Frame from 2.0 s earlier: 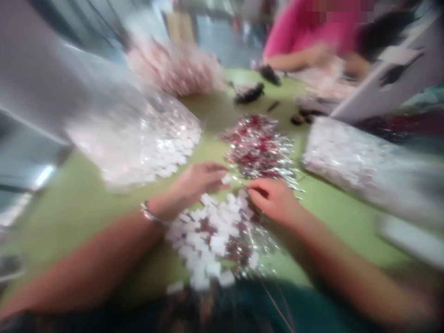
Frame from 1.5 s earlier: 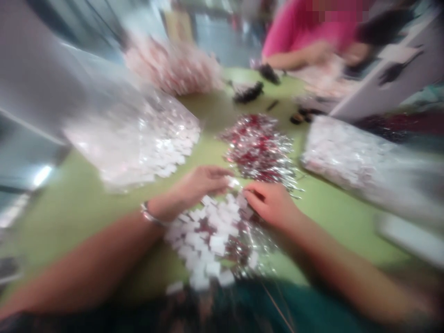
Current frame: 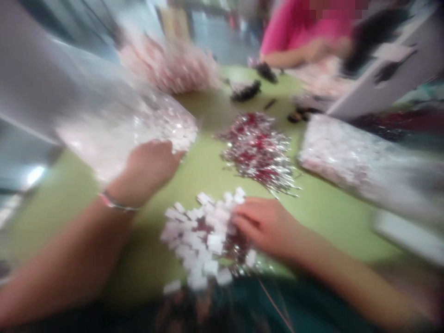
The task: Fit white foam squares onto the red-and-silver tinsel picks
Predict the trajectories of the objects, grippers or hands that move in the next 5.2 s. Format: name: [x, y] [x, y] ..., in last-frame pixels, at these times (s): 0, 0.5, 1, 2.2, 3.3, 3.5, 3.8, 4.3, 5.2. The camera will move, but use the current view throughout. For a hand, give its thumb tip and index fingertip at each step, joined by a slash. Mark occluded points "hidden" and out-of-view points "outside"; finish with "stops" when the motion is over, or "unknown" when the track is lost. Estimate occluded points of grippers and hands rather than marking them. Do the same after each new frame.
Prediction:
white foam square: hidden [184, 160] [203, 163] [230, 183] [235, 191] [238, 191] [243, 193] hidden hidden
red-and-silver tinsel pick: hidden hidden [253, 177] [245, 186] [242, 198] [243, 198] hidden hidden hidden
left hand: [187, 154]/[178, 153] [185, 164]/[183, 164] [206, 167]/[209, 157] [229, 180]/[230, 178] [234, 193]/[237, 193] [235, 195]/[236, 195] [240, 226]/[243, 230] [193, 153]/[193, 156] [202, 167]/[203, 168]
right hand: [241, 211]/[244, 223] [261, 177]/[261, 180] [258, 177]/[257, 181] [250, 189]/[247, 193] [246, 194]/[247, 204] [241, 197]/[241, 204] [299, 179]/[296, 184] [305, 182]/[307, 185] [280, 180]/[280, 185]

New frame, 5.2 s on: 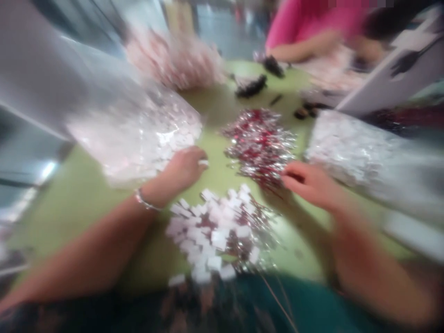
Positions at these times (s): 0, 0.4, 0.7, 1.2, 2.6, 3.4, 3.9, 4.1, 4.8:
white foam square: [204, 163] [228, 170] [232, 181] [240, 186] hidden hidden hidden hidden hidden
red-and-silver tinsel pick: [281, 176] [250, 180] [246, 188] [248, 191] hidden hidden hidden hidden hidden
white foam square: hidden hidden hidden hidden [220, 170] [230, 179] [231, 182] [234, 186] [244, 189]
red-and-silver tinsel pick: hidden hidden hidden hidden [253, 176] [249, 181] [249, 184] [245, 189] hidden
left hand: [206, 164]/[207, 164] [228, 171]/[229, 168] [234, 176]/[236, 174] [241, 186]/[237, 184] [223, 175]/[223, 168] [232, 183]/[233, 178] [232, 184]/[233, 180] [237, 190]/[237, 185] [190, 148]/[194, 149]
right hand: [285, 178]/[285, 183] [255, 185]/[255, 190] [250, 189]/[248, 194] [250, 191]/[250, 199] [257, 177]/[256, 182] [256, 183]/[255, 188] [256, 185]/[253, 189] [251, 188]/[250, 193] [258, 193]/[257, 204]

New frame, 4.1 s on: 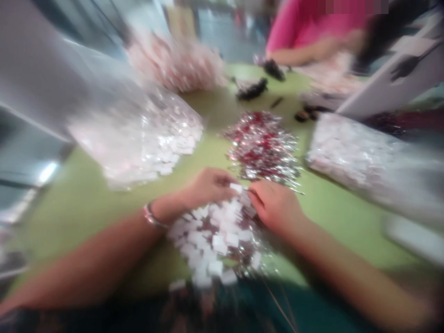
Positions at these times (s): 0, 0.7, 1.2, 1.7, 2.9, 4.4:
white foam square: [236, 189] [246, 192] hidden hidden hidden hidden
white foam square: hidden hidden [193, 149] [231, 172] [239, 187] hidden
red-and-silver tinsel pick: hidden hidden [252, 179] [249, 179] [245, 194] hidden
left hand: [239, 194]/[239, 188] [192, 150]/[196, 151] [192, 154]/[195, 152] [230, 171]/[232, 166] [243, 187]/[244, 185] [230, 172]/[232, 170]
right hand: [253, 191]/[253, 196] [260, 196]/[260, 208] [256, 181]/[256, 185] [257, 183]/[254, 186] [248, 196]/[248, 204] [257, 190]/[256, 194]

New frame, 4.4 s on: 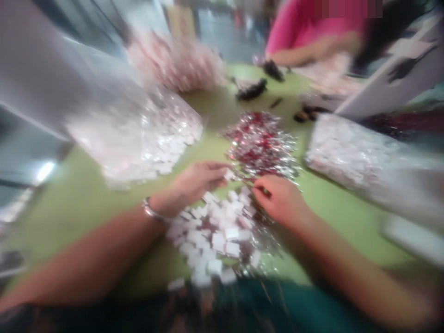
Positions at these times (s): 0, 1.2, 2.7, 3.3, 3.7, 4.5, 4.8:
white foam square: [228, 175] [235, 179] [235, 190] [245, 191] hidden hidden hidden
red-and-silver tinsel pick: [250, 184] [247, 191] [244, 199] hidden hidden hidden hidden
white foam square: hidden hidden hidden [190, 142] [229, 178] stops
red-and-silver tinsel pick: hidden hidden hidden [264, 185] [265, 190] [248, 185] [247, 188]
left hand: [229, 171]/[231, 169] [235, 181]/[235, 177] [216, 155]/[215, 149] [190, 147]/[195, 143] [229, 175]/[229, 174] [234, 177]/[233, 173] [235, 179]/[234, 175]
right hand: [256, 189]/[255, 193] [251, 196]/[253, 205] [242, 202]/[244, 213] [270, 191]/[271, 196] [273, 195]/[276, 202] [255, 191]/[249, 189] [252, 193]/[250, 198]

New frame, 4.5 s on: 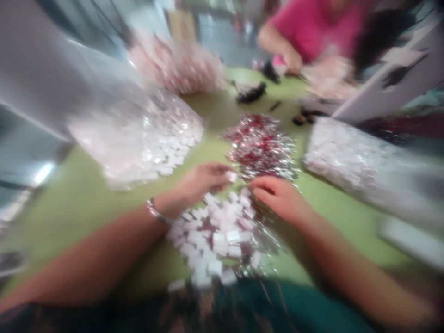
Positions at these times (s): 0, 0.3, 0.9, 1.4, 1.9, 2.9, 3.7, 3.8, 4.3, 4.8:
white foam square: [231, 176] [233, 179] [234, 185] [238, 189] [236, 183] [245, 195] hidden hidden hidden hidden
red-and-silver tinsel pick: [248, 186] [247, 189] [246, 194] [248, 198] [250, 190] hidden hidden hidden hidden hidden
white foam square: hidden hidden hidden hidden hidden hidden [187, 175] [187, 175] [189, 175] [199, 167]
left hand: [235, 178]/[234, 174] [236, 180]/[235, 177] [236, 189]/[236, 182] [237, 191]/[238, 186] [241, 187]/[239, 182] [193, 156]/[187, 154] [190, 148]/[196, 147] [189, 147]/[194, 146] [185, 175]/[193, 175] [199, 168]/[200, 169]
right hand: [255, 192]/[249, 190] [253, 194]/[251, 199] [255, 199]/[251, 204] [251, 204]/[253, 213] [249, 191]/[258, 201] [250, 207]/[255, 219] [257, 180]/[256, 184] [256, 181]/[256, 183] [254, 184]/[255, 184] [257, 179]/[257, 181]

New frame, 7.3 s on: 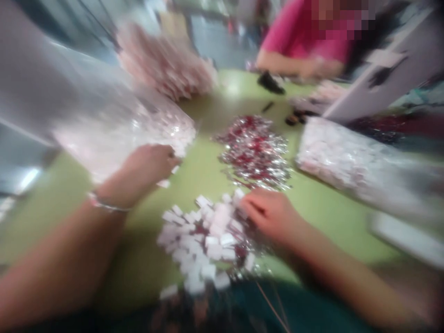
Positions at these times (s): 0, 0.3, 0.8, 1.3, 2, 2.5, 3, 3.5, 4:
white foam square: hidden [181, 163] [201, 168] [219, 177] [228, 187] [231, 196] [239, 195] hidden hidden
red-and-silver tinsel pick: hidden [245, 182] [249, 181] [238, 186] [240, 190] [235, 200] hidden hidden hidden
white foam square: hidden hidden hidden [161, 182] [161, 182] [161, 182] [172, 181] [200, 176] [213, 176]
left hand: [181, 160]/[177, 166] [180, 166]/[180, 171] [203, 170]/[202, 170] [219, 173]/[220, 177] [229, 184]/[226, 185] [233, 195]/[231, 194] [176, 180]/[166, 180] [203, 179]/[204, 174] [220, 182]/[218, 176]
right hand: [246, 202]/[246, 212] [252, 183]/[252, 186] [253, 181]/[252, 184] [244, 192]/[241, 197] [244, 192]/[245, 200] [238, 199]/[242, 209] [253, 183]/[251, 186] [250, 182]/[249, 184] [249, 183]/[244, 185]

